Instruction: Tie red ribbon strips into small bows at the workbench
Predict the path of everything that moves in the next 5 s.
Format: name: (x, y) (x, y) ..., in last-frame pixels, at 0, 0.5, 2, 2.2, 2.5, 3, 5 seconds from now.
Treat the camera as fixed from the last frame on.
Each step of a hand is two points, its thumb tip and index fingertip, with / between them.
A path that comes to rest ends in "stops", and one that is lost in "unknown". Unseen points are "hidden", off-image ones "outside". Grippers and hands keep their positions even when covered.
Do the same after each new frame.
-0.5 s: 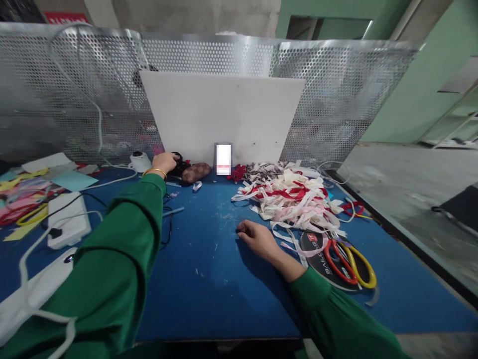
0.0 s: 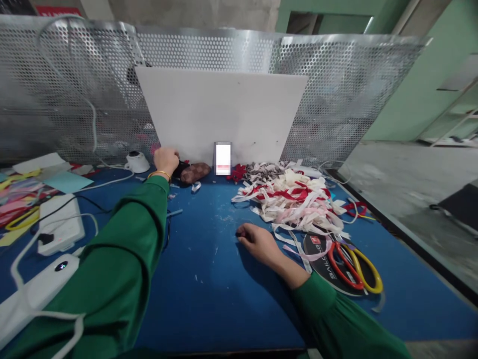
small red ribbon bow: hidden hidden hidden (235, 176) (259, 213) (258, 214) (174, 193)
right hand: (241, 239)/(238, 236) (241, 238)/(238, 235) (240, 237)/(239, 236) (248, 217)/(249, 205) (262, 210)/(262, 209) (264, 212)/(266, 219) (249, 221)/(249, 223)

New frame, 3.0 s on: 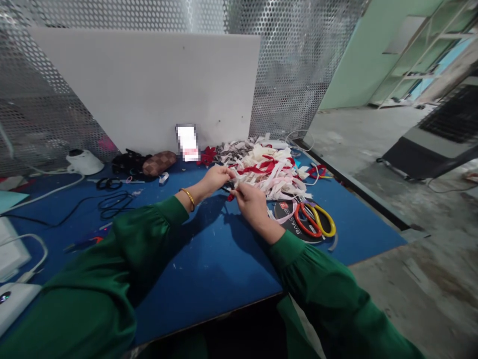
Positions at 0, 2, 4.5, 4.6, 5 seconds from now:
small red ribbon bow: (232, 194) (138, 191) stops
bunch of white and red ribbons: (269, 170) (269, 170) hidden (273, 145) (259, 163)
right hand: (234, 191)/(237, 198) (222, 203)/(223, 205) unknown

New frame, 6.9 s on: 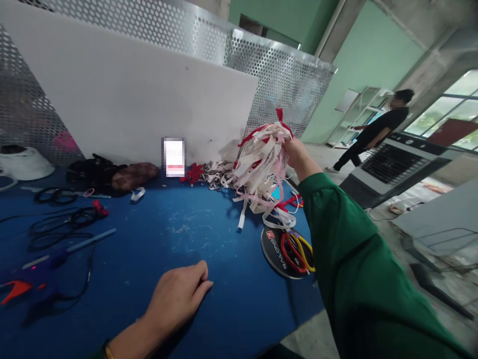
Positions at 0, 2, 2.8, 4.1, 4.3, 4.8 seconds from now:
bunch of white and red ribbons: (263, 166) hidden (245, 182) (248, 181) stops

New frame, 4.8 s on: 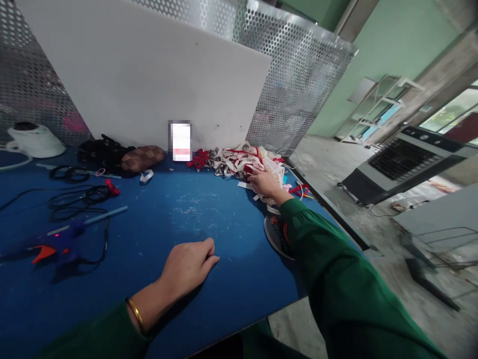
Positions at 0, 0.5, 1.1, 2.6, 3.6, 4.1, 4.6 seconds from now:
small pale elastic ring: hidden hidden hidden hidden (213, 215) (194, 191) hidden
left hand: (216, 255)/(207, 259) (216, 255)/(208, 259) (215, 255)/(208, 259) (216, 255)/(208, 259) (207, 226)/(212, 216) (184, 196)/(178, 200) unknown
right hand: (253, 181)/(250, 180) (256, 185)/(260, 185) (255, 179)/(254, 179) (250, 184)/(251, 183) (206, 226)/(210, 228) (207, 215)/(205, 216) (197, 231)/(198, 231)

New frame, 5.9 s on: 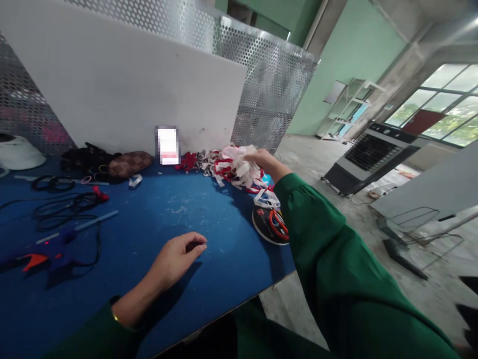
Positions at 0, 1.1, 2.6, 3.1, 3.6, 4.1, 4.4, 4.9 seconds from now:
red ribbon strip: hidden (266, 178) (177, 234) (194, 207) (202, 199) (186, 214) (185, 220) (198, 206)
left hand: (206, 246)/(207, 246) (206, 247)/(207, 246) (171, 202)/(188, 211) (190, 214)/(194, 218) (179, 212)/(185, 215) (181, 213)/(187, 214) (180, 209)/(189, 216) (194, 218)/(197, 221)
right hand: (244, 159)/(248, 160) (268, 172)/(267, 173) (189, 212)/(186, 215) (205, 198)/(207, 203) (227, 180)/(237, 190) (201, 211)/(193, 196) (195, 211)/(184, 209) (207, 200)/(198, 197)

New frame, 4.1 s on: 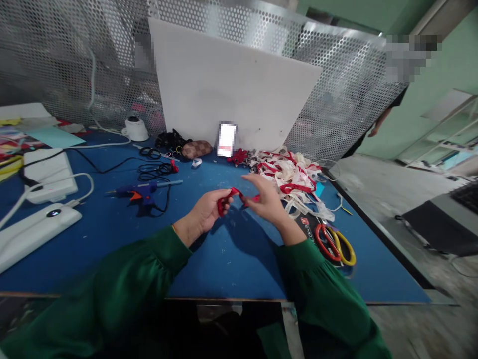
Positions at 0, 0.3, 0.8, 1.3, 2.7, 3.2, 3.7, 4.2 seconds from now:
red ribbon strip: (235, 193) (232, 199) (246, 191) (243, 194) (245, 193) (243, 192) (235, 192) (234, 196)
left hand: (231, 191)/(235, 194) (231, 187)/(237, 196) (241, 199)/(242, 203) (239, 193)/(244, 200) (243, 200)/(243, 200) (239, 195)/(239, 193) (235, 191)/(235, 190) (238, 195)/(235, 189)
right hand: (247, 196)/(244, 180) (243, 194)/(233, 190) (255, 188)/(246, 184) (253, 187)/(245, 184) (254, 192)/(245, 182) (249, 197)/(245, 185) (241, 192)/(239, 189) (241, 194)/(238, 197)

